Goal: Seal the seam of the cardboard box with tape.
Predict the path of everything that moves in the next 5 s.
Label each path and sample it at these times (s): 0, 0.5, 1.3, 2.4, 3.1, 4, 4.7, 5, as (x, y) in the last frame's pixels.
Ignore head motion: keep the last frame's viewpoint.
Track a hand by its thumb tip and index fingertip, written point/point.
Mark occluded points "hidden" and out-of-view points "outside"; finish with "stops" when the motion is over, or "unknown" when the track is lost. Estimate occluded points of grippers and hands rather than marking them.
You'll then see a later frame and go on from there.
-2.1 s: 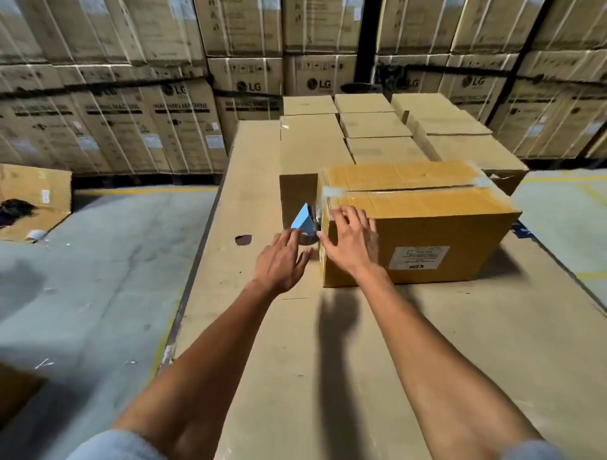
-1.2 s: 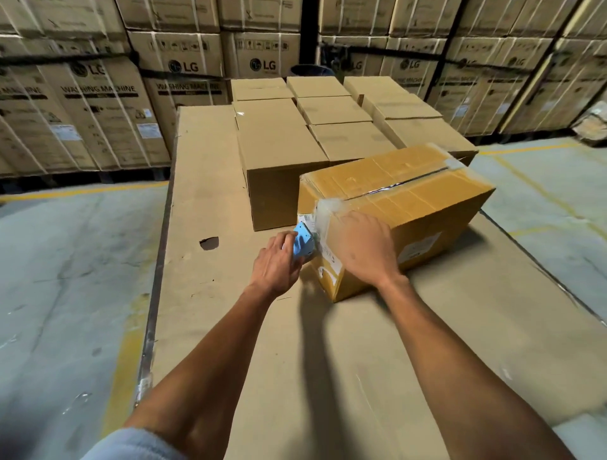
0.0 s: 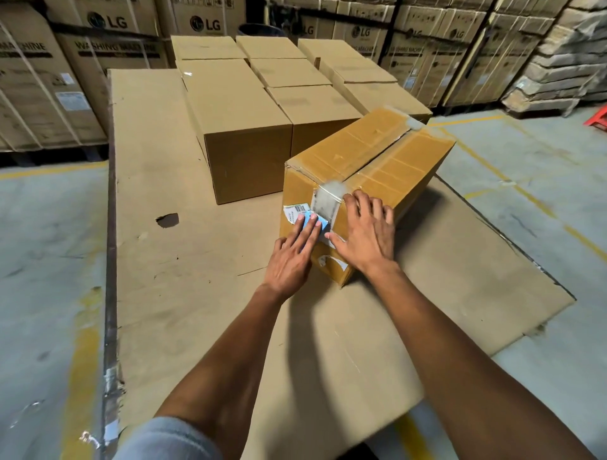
blue tape dispenser with clear tape roll: (313, 226) (316, 222) (309, 221) (303, 221) (306, 220) (292, 221) (281, 230) (276, 242)
left hand: (303, 257)/(316, 222) (311, 259)/(314, 220) (307, 257)/(317, 220) (300, 252)/(315, 219) (310, 247)/(315, 217) (292, 245)/(292, 214) (288, 244)/(282, 214) (265, 240)/(272, 208)
right hand: (329, 234)/(351, 199) (324, 222)/(329, 173) (322, 222)/(326, 175) (321, 221)/(325, 175) (322, 221)/(326, 178) (304, 233)/(310, 178) (290, 236)/(280, 198) (283, 232)/(271, 210)

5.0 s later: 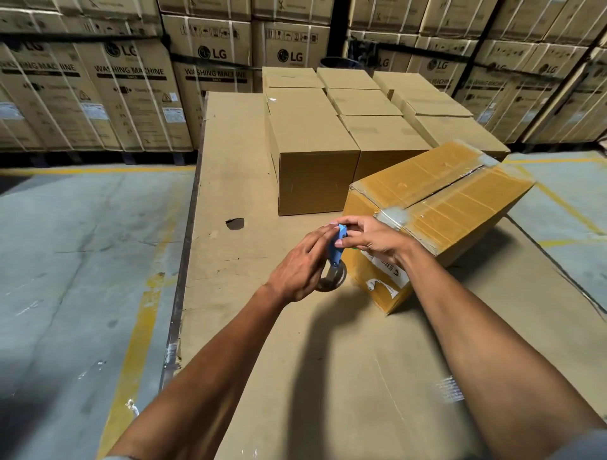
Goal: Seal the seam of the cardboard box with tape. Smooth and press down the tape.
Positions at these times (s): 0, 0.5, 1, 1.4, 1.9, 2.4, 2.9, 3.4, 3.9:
blue tape dispenser with clear tape roll: (334, 258) (327, 247) (313, 256) (306, 273) (295, 276) (291, 276) (287, 268) (268, 270) (268, 270)
left hand: (322, 255)/(332, 226) (342, 265)/(314, 225) (309, 296)/(312, 252) (288, 284)/(300, 265) (279, 285)/(293, 262) (282, 289)/(282, 255) (290, 275)/(285, 243) (374, 233)/(364, 209) (405, 233)/(396, 219)
right hand: (339, 250)/(331, 228) (316, 229)/(332, 227) (312, 243)/(316, 251) (304, 260)/(308, 268) (307, 261)/(306, 273) (310, 277)/(306, 273) (319, 256)/(309, 248) (387, 213)/(397, 198) (414, 245)/(426, 221)

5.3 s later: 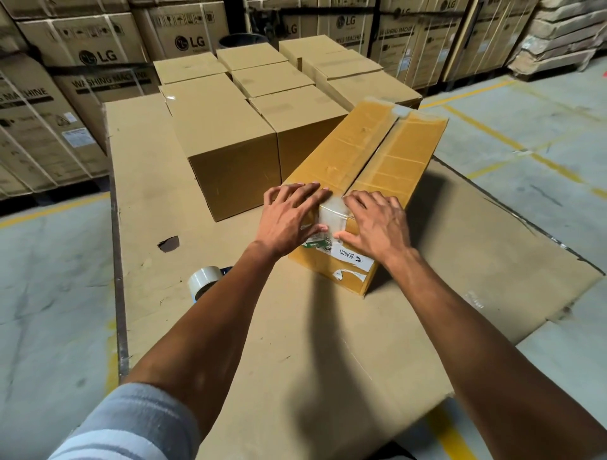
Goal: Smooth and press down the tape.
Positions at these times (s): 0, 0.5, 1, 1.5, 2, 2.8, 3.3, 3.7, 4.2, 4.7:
yellow-brown cardboard box with labels: (365, 185) (364, 190) (361, 196) (354, 195) (357, 194) (361, 195) stops
left hand: (328, 225)/(323, 186) (337, 237)/(332, 206) (358, 237)/(343, 214) (359, 250)/(344, 214) (360, 249)/(341, 215) (354, 247)/(341, 215) (354, 244)/(350, 211) (351, 238)/(348, 210) (351, 238)/(348, 210) (358, 234)/(348, 210)
right hand: (336, 233)/(350, 198) (351, 243)/(357, 206) (368, 235)/(372, 215) (366, 253)/(376, 215) (365, 250)/(373, 214) (361, 249)/(373, 215) (362, 248)/(368, 211) (361, 244)/(367, 209) (364, 235)/(368, 212) (370, 234)/(368, 210)

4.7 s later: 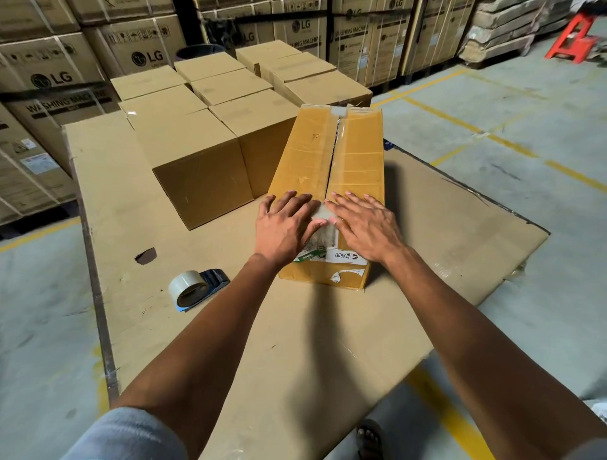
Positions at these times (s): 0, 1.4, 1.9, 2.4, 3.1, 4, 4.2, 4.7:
yellow-brown cardboard box with labels: (329, 188) (330, 191) (329, 190) (330, 192) (329, 190) (328, 190) (327, 190) (315, 187)
left hand: (321, 219)/(311, 199) (326, 203)/(312, 179) (324, 197)/(314, 180) (322, 202)/(312, 180) (318, 200)/(309, 180) (318, 195)/(311, 185) (337, 211)/(328, 194) (305, 194)/(286, 178)
right hand: (331, 218)/(328, 196) (333, 203)/(345, 180) (329, 200)/(337, 182) (328, 205)/(336, 183) (328, 199)/(331, 183) (335, 198)/(337, 182) (345, 200)/(350, 184) (329, 191)/(327, 185)

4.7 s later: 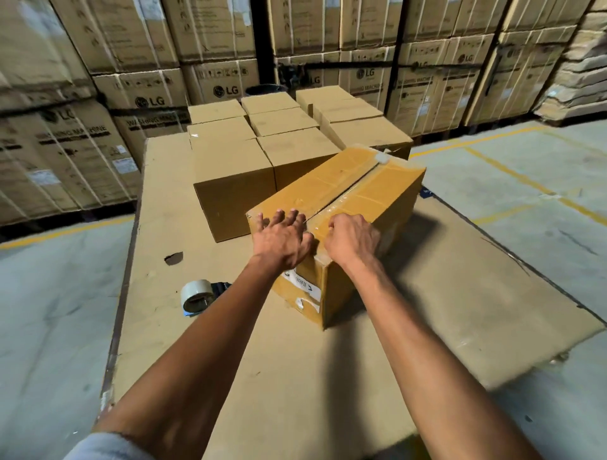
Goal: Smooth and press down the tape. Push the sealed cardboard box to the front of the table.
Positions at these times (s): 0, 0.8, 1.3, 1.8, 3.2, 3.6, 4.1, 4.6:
yellow-brown cardboard box with labels: (340, 223) (315, 226) (309, 222) (303, 216) (339, 207) stops
blue tape dispenser with clear tape roll: (203, 297) (203, 297) (203, 297) (203, 297) (203, 297) (210, 292) (212, 293) (216, 294)
left hand: (312, 229)/(301, 210) (324, 248)/(328, 209) (308, 240)/(310, 200) (292, 223)/(294, 185) (192, 296)/(189, 272) (199, 292)/(186, 278) (198, 286)/(192, 281) (201, 285)/(198, 275)
right hand: (335, 230)/(334, 224) (368, 229)/(364, 198) (368, 227)/(352, 191) (350, 215)/(341, 182) (240, 280)/(229, 273) (225, 284)/(230, 282) (228, 285)/(231, 287) (231, 285)/(233, 291)

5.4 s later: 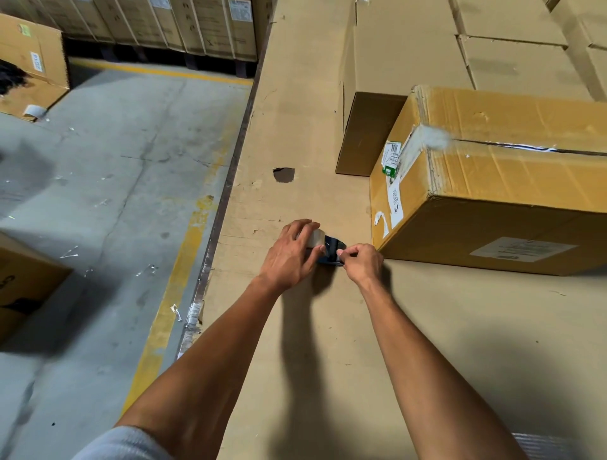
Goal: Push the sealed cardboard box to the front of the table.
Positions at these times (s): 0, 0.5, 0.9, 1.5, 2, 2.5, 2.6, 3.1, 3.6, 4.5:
left hand: (320, 245)/(314, 227) (328, 248)/(324, 226) (325, 251)/(324, 232) (336, 246)/(325, 226) (323, 259)/(320, 230) (322, 259)/(319, 231) (323, 259)/(319, 231) (329, 251)/(316, 235) (312, 243)/(304, 225) (310, 237)/(308, 219)
right hand: (338, 249)/(340, 258) (347, 251)/(346, 255) (350, 252)/(349, 252) (353, 256)/(355, 252) (354, 252)/(349, 255) (342, 243)/(345, 263) (339, 248)/(342, 258) (343, 246)/(345, 253) stops

